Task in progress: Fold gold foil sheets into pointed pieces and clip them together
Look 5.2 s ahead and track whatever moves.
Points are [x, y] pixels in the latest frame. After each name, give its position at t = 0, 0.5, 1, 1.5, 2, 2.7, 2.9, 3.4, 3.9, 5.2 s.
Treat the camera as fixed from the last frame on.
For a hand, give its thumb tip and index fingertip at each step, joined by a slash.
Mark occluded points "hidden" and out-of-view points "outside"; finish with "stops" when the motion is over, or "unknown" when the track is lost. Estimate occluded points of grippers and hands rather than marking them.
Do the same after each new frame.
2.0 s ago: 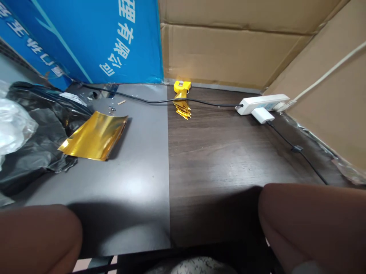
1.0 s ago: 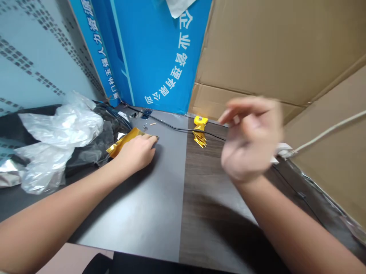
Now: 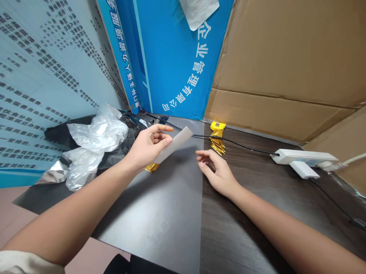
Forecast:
gold foil sheet with white back: [172, 146] [193, 162] [188, 156] [194, 150] [197, 154] [193, 179] [193, 181] [194, 181] [193, 181] [190, 176]
left hand: [176, 139]/[172, 131] [185, 148]/[180, 141] [179, 148]/[169, 136] [176, 153]/[184, 152] [182, 159]/[191, 150] [197, 168]/[193, 166] [196, 166]/[187, 169] [194, 163]/[187, 171] [194, 163]/[187, 170] [190, 157]/[183, 164]
right hand: [199, 162]/[195, 153] [198, 161]/[203, 153] [208, 167]/[195, 160] [201, 165]/[199, 162] [207, 156]/[209, 162] [199, 167]/[200, 161] [198, 170]/[196, 167] [198, 170]/[194, 166] [196, 170]/[194, 167] [196, 167]/[202, 176]

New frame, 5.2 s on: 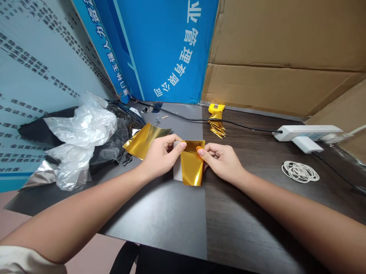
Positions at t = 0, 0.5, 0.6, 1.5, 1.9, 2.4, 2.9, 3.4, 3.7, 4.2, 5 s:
gold foil sheet with white back: [190, 162] [186, 153] [186, 153] [185, 163] [183, 165] [190, 160] [193, 160] [195, 161] [192, 160] [189, 161] [192, 158]
left hand: [188, 142]/[182, 151] [181, 137]/[177, 144] [181, 136]/[177, 143] [181, 147]/[177, 149] [183, 153]/[181, 147] [183, 166]/[181, 163] [184, 169]/[184, 163] [191, 170]/[184, 167] [180, 170]/[178, 160] [178, 171]/[177, 155] [180, 162]/[178, 162]
right hand: [196, 152]/[203, 161] [191, 160]/[199, 164] [193, 159]/[200, 162] [196, 173]/[190, 174] [188, 181]/[184, 161] [194, 167]/[196, 167] [198, 169]/[195, 153] [196, 169]/[194, 151] [202, 169]/[201, 146] [204, 170]/[203, 155] [205, 164]/[207, 164]

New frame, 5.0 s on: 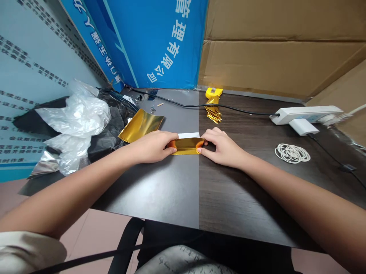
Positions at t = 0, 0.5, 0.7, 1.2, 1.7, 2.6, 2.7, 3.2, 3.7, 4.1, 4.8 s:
gold foil sheet with white back: [187, 145] [186, 143] [184, 143] [185, 149] [183, 153] stops
left hand: [175, 149]/[173, 149] [174, 149]/[175, 147] [170, 148]/[174, 148] [170, 160]/[180, 155] [172, 169]/[184, 163] [172, 170]/[183, 169] stops
right hand: [199, 150]/[202, 149] [199, 149]/[196, 146] [198, 149]/[195, 147] [200, 159]/[192, 149] [194, 162]/[188, 151] [194, 166]/[183, 161] [194, 168]/[184, 161] [194, 174]/[181, 164] [192, 170]/[183, 163] stops

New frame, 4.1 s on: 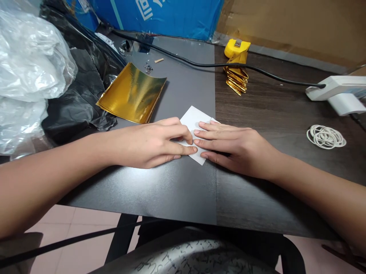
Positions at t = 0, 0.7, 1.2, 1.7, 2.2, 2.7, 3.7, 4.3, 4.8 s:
gold foil sheet with white back: [197, 135] [197, 135] [196, 134] [197, 134] [198, 134] [198, 136] [197, 137] [205, 141] [199, 136]
left hand: [180, 157]/[195, 153] [180, 156]/[196, 154] [177, 153]/[195, 154] [182, 157]/[190, 158] [182, 157]/[192, 159] [186, 166]/[201, 161] [181, 146]/[193, 152] [195, 148]/[221, 143] [194, 152]/[210, 152]
right hand: [204, 156]/[195, 145] [206, 154]/[195, 144] [205, 154]/[194, 143] [206, 153]/[195, 141] [218, 133]/[205, 123] [206, 148]/[196, 137] [206, 150]/[199, 145] [204, 154]/[199, 148] [206, 156]/[200, 150]

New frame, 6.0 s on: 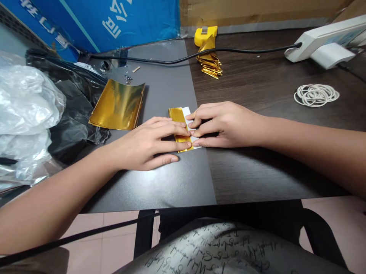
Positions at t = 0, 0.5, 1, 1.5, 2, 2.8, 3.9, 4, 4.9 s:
gold foil sheet with white back: [184, 129] [184, 129] [184, 129] [183, 129] [183, 130] [180, 129] [179, 130] [179, 130] [182, 140]
left hand: [179, 161]/[192, 148] [178, 162]/[191, 149] [177, 162]/[191, 150] [178, 162]/[189, 150] [176, 159]/[186, 152] [170, 151]/[175, 150] [172, 167]/[178, 171] [175, 173]/[178, 178] [180, 140]/[178, 129]
right hand: [194, 145]/[196, 139] [195, 143]/[196, 140] [194, 142]/[196, 139] [193, 141]/[195, 138] [192, 144]/[185, 135] [187, 143]/[183, 139] [189, 144]/[186, 141] stops

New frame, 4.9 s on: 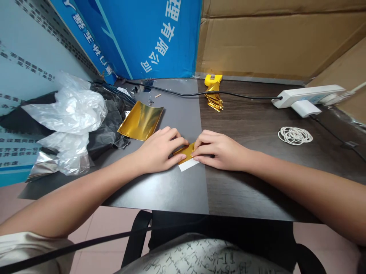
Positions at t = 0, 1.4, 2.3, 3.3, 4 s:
gold foil sheet with white back: [188, 155] [213, 163] [210, 162] stops
left hand: [186, 154]/[185, 146] [200, 150]/[202, 151] [199, 156]/[200, 154] [194, 152]/[192, 159] [190, 149]/[190, 159]
right hand: [195, 157]/[192, 158] [214, 156]/[209, 156] [210, 158]/[202, 155] [213, 159]/[200, 156] [214, 162]/[202, 158]

